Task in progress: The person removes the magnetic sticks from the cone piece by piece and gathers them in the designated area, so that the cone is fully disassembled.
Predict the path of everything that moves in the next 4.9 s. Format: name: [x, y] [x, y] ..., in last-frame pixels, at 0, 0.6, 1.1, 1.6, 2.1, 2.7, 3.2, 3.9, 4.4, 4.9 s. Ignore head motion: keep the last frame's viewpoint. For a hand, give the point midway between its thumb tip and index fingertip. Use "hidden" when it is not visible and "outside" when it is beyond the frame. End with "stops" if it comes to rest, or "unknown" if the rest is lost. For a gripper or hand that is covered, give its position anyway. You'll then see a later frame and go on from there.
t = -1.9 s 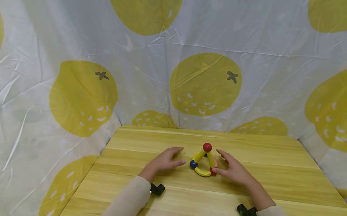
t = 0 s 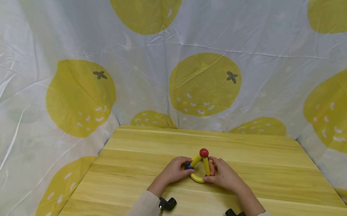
red magnetic ball: [204, 153] [202, 159] [200, 163] stops
straight yellow magnetic stick: [196, 161] [194, 164] [193, 168] stops
straight yellow magnetic stick: [206, 166] [203, 174] [200, 178] [199, 180] stops
straight yellow magnetic stick: hidden [207, 165] [206, 169] stops
ring of curved magnetic sticks and balls: [201, 172] [199, 176] [198, 180] [198, 181] stops
left hand: [190, 166] [190, 169] [189, 171] [187, 167] [199, 165] [200, 167] [199, 167] [200, 169] [199, 168] [198, 166]
right hand: [201, 169] [206, 169] [200, 174] [198, 174] [193, 176] stops

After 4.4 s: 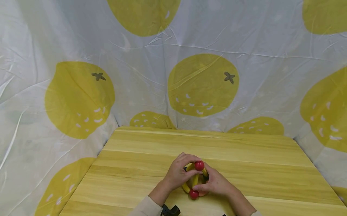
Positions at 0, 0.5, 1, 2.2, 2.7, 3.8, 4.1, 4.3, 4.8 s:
red magnetic ball: [199, 166] [199, 164] [196, 161] [176, 150] [174, 153] stops
left hand: [198, 167] [197, 166] [194, 163] [175, 151] [172, 153] stops

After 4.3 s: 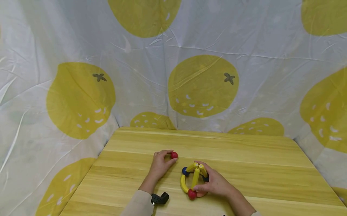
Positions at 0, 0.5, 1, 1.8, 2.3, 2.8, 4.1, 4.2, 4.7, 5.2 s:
straight yellow magnetic stick: [191, 167] [191, 167] [193, 167] [190, 165] [185, 166] [179, 168] [185, 164] stops
straight yellow magnetic stick: [195, 178] [195, 178] [195, 178] [197, 178] [203, 177] [206, 177] [210, 177] stops
straight yellow magnetic stick: [203, 170] [203, 170] [203, 170] [205, 170] [208, 168] [210, 167] [216, 168] stops
ring of curved magnetic sticks and balls: [195, 182] [195, 182] [195, 182] [196, 181] [201, 180] [203, 180] [208, 180] stops
left hand: [171, 155] [172, 153] [190, 163] [191, 164] [181, 162] [171, 167] [170, 165] [171, 164] [173, 157] [173, 157]
right hand: [191, 175] [192, 175] [195, 174] [198, 174] [202, 173] [204, 172] [208, 174] stops

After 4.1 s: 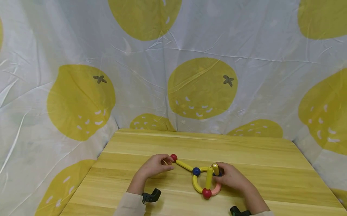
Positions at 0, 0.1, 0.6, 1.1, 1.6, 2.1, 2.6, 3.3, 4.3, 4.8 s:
straight yellow magnetic stick: [184, 166] [184, 165] [186, 165] [185, 165] [185, 164] [184, 164] [189, 159] [192, 155] stops
straight yellow magnetic stick: [209, 178] [209, 178] [210, 178] [210, 178] [208, 176] [209, 176] [208, 173] [205, 171] [190, 175] [185, 186]
ring of curved magnetic sticks and balls: [207, 181] [207, 181] [208, 181] [208, 181] [207, 180] [207, 180] [208, 176] [207, 175] stops
left hand: [170, 166] [170, 166] [173, 159] [172, 158] [172, 159] [172, 157] [171, 157] [196, 168] [191, 179] [183, 186]

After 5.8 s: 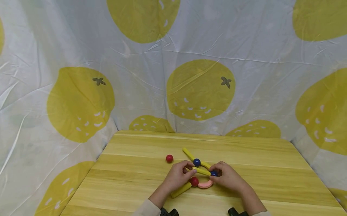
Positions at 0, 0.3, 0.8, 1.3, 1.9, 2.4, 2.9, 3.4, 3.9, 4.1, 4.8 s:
straight yellow magnetic stick: [189, 154] [189, 154] [189, 154] [190, 155] [193, 156] [200, 155] [202, 155] [203, 154] [205, 155] [211, 156] [217, 156]
straight yellow magnetic stick: [182, 190] [182, 190] [182, 190] [185, 192] [188, 192] [190, 189] [189, 187] [189, 187] [190, 184] [190, 182] [190, 178]
straight yellow magnetic stick: [202, 172] [201, 172] [198, 169] [185, 168] [172, 167] stops
ring of curved magnetic sticks and balls: [202, 175] [202, 175] [202, 175] [204, 176] [207, 176] [212, 176] [213, 177] [212, 177] [213, 177] [215, 177] [217, 178]
left hand: [193, 170] [193, 172] [188, 170] [173, 168] [162, 168] [160, 166] [161, 166] [168, 165] [185, 184] [184, 185] [181, 181]
right hand: [205, 176] [205, 176] [206, 177] [208, 177] [212, 178] [216, 180] [216, 175] [202, 181] [198, 185] [198, 183] [198, 180]

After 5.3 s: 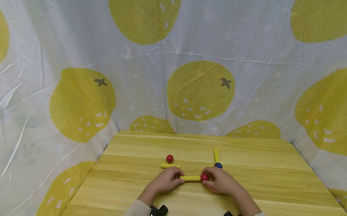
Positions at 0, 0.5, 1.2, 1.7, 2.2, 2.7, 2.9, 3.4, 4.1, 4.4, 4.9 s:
straight yellow magnetic stick: [216, 156] [219, 156] [219, 155] [219, 155] [219, 155] [218, 156] [217, 156] [205, 160] [198, 177] [196, 180] [197, 181]
straight yellow magnetic stick: [190, 178] [188, 179] [175, 171] [170, 172] stops
ring of curved magnetic sticks and balls: [216, 178] [218, 178] [218, 178] [218, 178] [218, 178] [218, 179] [218, 179] [223, 180] [223, 184] stops
left hand: [181, 181] [179, 180] [165, 172] [161, 172] [160, 171] [161, 169] [162, 167] [173, 172] [191, 181] [189, 183] [189, 185]
right hand: [198, 181] [200, 180] [200, 179] [200, 178] [206, 171] [217, 167] [217, 167] [211, 168] [205, 179] stops

